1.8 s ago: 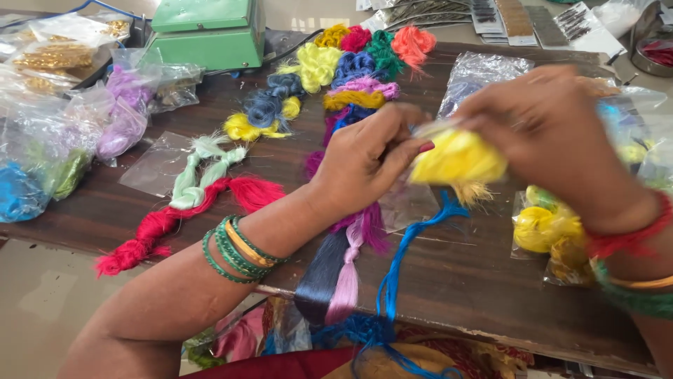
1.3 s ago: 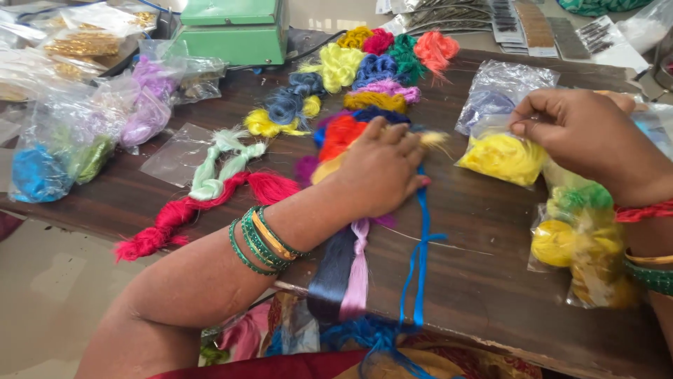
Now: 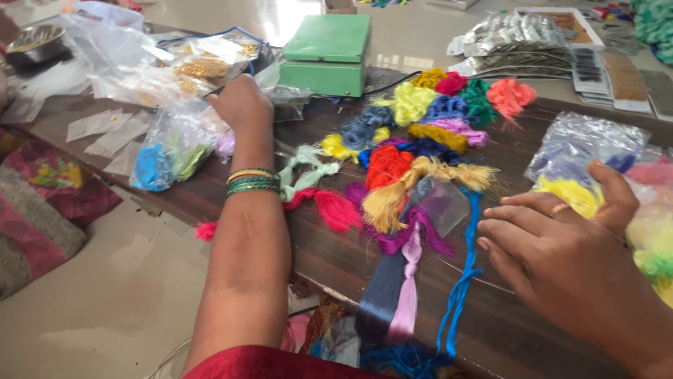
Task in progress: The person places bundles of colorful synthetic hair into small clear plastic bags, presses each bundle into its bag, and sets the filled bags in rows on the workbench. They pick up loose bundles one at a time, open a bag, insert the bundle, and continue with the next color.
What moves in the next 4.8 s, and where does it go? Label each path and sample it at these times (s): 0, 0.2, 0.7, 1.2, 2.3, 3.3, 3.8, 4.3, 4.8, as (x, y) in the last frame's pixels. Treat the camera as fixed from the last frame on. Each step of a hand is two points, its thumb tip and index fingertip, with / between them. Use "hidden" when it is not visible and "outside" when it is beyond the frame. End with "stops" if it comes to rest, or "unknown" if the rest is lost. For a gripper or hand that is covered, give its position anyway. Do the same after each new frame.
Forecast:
bag of bright purple hair: (270, 69) (271, 65) (544, 179) (512, 195) (532, 198) (505, 208) (582, 243) (578, 235) (578, 235)
bag of brown hair: (289, 105) (289, 105) (289, 105) (289, 105) (289, 105) (289, 105) (289, 105) (374, 114) (493, 127)
left hand: (255, 90)/(253, 89) (260, 69)/(257, 67) (491, 174)/(505, 144) (491, 167)/(498, 158) (500, 174)/(514, 146) (489, 173)/(491, 166) (355, 68)/(346, 61) (296, 106)/(283, 93) (459, 130)/(479, 115)
right hand: (491, 246)/(491, 232) (499, 239)/(495, 226) (581, 167)/(560, 154) (555, 177)/(538, 161) (546, 188)/(547, 156) (560, 179)/(572, 148) (592, 209)/(588, 203) (563, 189)/(558, 164) (598, 162)/(625, 106)

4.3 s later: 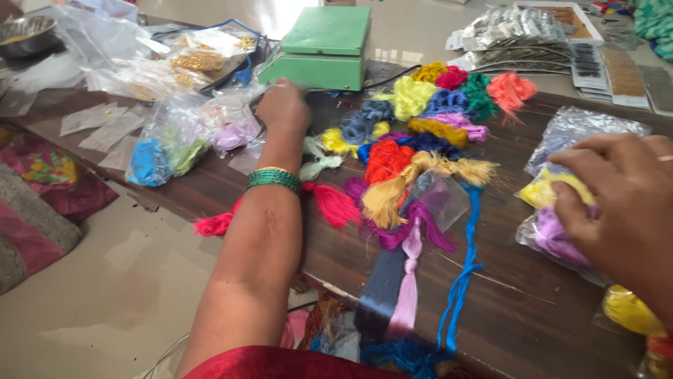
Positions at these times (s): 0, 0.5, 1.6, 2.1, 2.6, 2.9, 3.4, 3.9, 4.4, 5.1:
bag of brown hair: (359, 111) (495, 120) (563, 245) (549, 283) stops
bag of olive green hair: (187, 154) (187, 154) (187, 154) (187, 154) (194, 143) (226, 109) (320, 97) (510, 158) (549, 183) (519, 209)
bag of blue hair: (148, 162) (148, 162) (148, 162) (148, 162) (202, 153) (239, 147) (313, 134) (475, 195) (430, 163) (433, 156)
bag of pale lilac hair: (236, 134) (236, 134) (236, 134) (236, 134) (236, 134) (254, 135) (278, 134) (300, 134) stops
bag of dark magenta hair: hidden hidden hidden hidden hidden (254, 108) (290, 111) (328, 115) stops
left hand: (296, 100)/(283, 88) (458, 124)/(478, 109) (487, 189)/(482, 183) (378, 91)/(372, 87) (207, 152)/(178, 130) (232, 125)/(220, 119) (297, 80)/(314, 56) (482, 148)/(495, 144) (427, 113)/(413, 92) (461, 161)/(474, 168)
right hand: (561, 183)/(556, 157) (595, 155)/(623, 99) (581, 228)/(567, 226) (553, 239)/(565, 175) (503, 236)/(511, 217) (500, 241)/(508, 226) (509, 228)/(510, 219) (523, 192)/(541, 147) (576, 171)/(592, 164) (547, 186)/(538, 178)

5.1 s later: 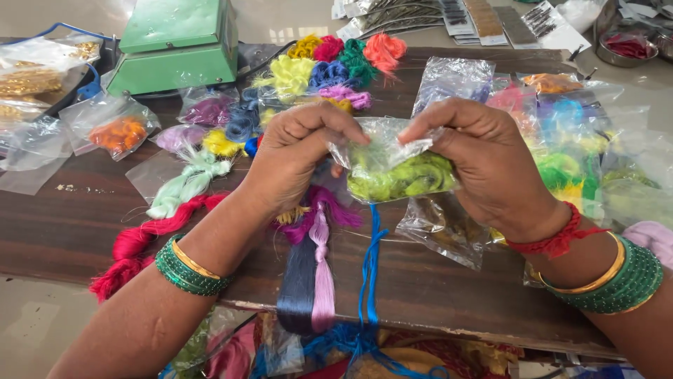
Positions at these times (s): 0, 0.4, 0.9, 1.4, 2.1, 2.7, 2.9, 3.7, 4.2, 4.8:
bag of olive green hair: (400, 168) (402, 170) (396, 181) (416, 186) (454, 244) (471, 251) stops
bag of blue hair: (304, 133) (291, 128) (291, 128) (291, 128) (291, 128) (291, 128) (291, 128) (365, 179) (363, 185) (348, 196)
left hand: (343, 131)/(357, 135) (367, 154)/(361, 115) (376, 160)/(370, 159) (387, 182)/(379, 163) (422, 243)/(408, 221) (304, 101)/(251, 73) (290, 106)/(250, 74) (350, 118)/(345, 106) (345, 127)/(362, 111) (364, 143)/(369, 130)
right hand: (426, 138)/(415, 131) (435, 145)/(407, 153) (410, 159)/(404, 149) (425, 177)/(416, 164) (478, 236)/(464, 223) (461, 269)/(464, 178) (454, 292)/(443, 186) (418, 118)/(409, 108) (426, 121)/(406, 94) (439, 157)/(436, 96)

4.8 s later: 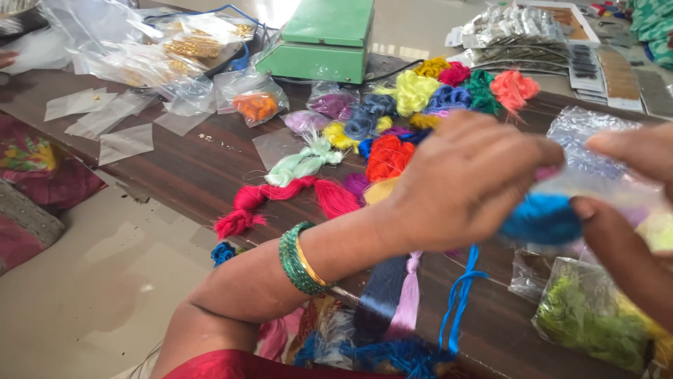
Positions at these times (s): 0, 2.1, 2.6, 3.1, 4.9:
bag of blue hair: (542, 216) hidden hidden hidden outside
bag of orange hair: (254, 104) (254, 104) (257, 111) (622, 257) (582, 348)
left hand: (534, 171)/(547, 161) (254, 85)/(220, 64) (250, 89)/(240, 91) (452, 161)/(448, 155) (550, 340)/(558, 325)

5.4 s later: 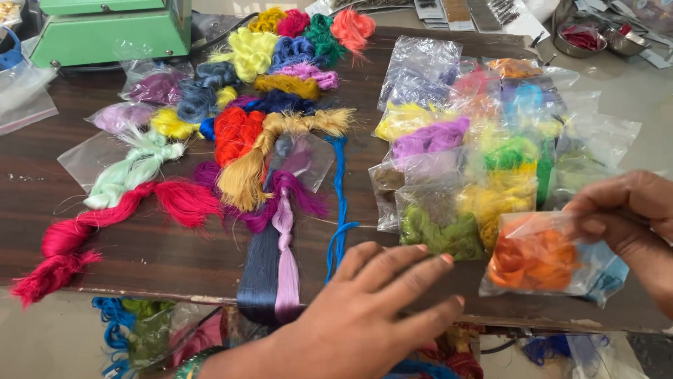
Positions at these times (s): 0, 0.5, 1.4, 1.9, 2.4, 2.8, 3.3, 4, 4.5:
bag of orange hair: (534, 256) (587, 8) (409, 14) (414, 60) (408, 41) stops
bag of dark magenta hair: (158, 85) (158, 85) (158, 85) (158, 85) (158, 85) (158, 85) (158, 85) (178, 80) (131, 39)
empty clear zip bag: (23, 105) (23, 105) (23, 105) (23, 105) (23, 105) (23, 105) (14, 88) (21, 128) (21, 128)
left hand: (422, 333)/(450, 294) (426, 331)/(449, 296) (436, 327)/(459, 300) (431, 303)/(467, 276) (125, 208)/(131, 177) (10, 119)/outside (18, 106)/(14, 102) (174, 78)/(139, 71) (123, 36)/(107, 13)
right hand: (605, 215)/(594, 204) outside outside (485, 55)/(466, 54) unknown

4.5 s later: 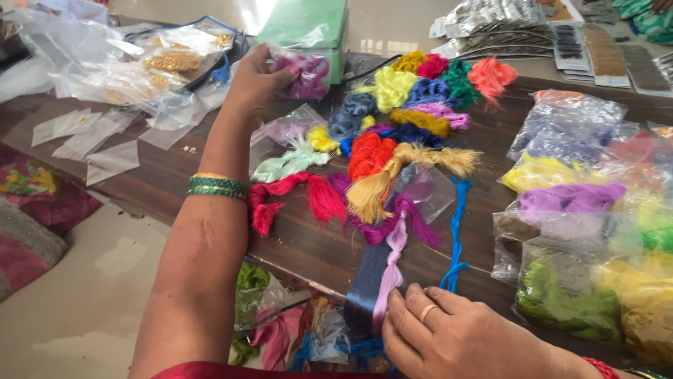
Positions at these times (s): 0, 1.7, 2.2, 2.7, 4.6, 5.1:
bag of pale lilac hair: (289, 130) (603, 68) hidden hidden hidden hidden
bag of dark magenta hair: (303, 74) (308, 104) (308, 104) (308, 104) hidden hidden
left hand: (294, 71)/(286, 54) (411, 162)/(416, 116) (199, 116)/(195, 106) (270, 105)/(265, 93) (223, 125)/(216, 120) (230, 160)/(236, 135)
right hand: (416, 348)/(393, 317) (620, 61)/(598, 71) unknown

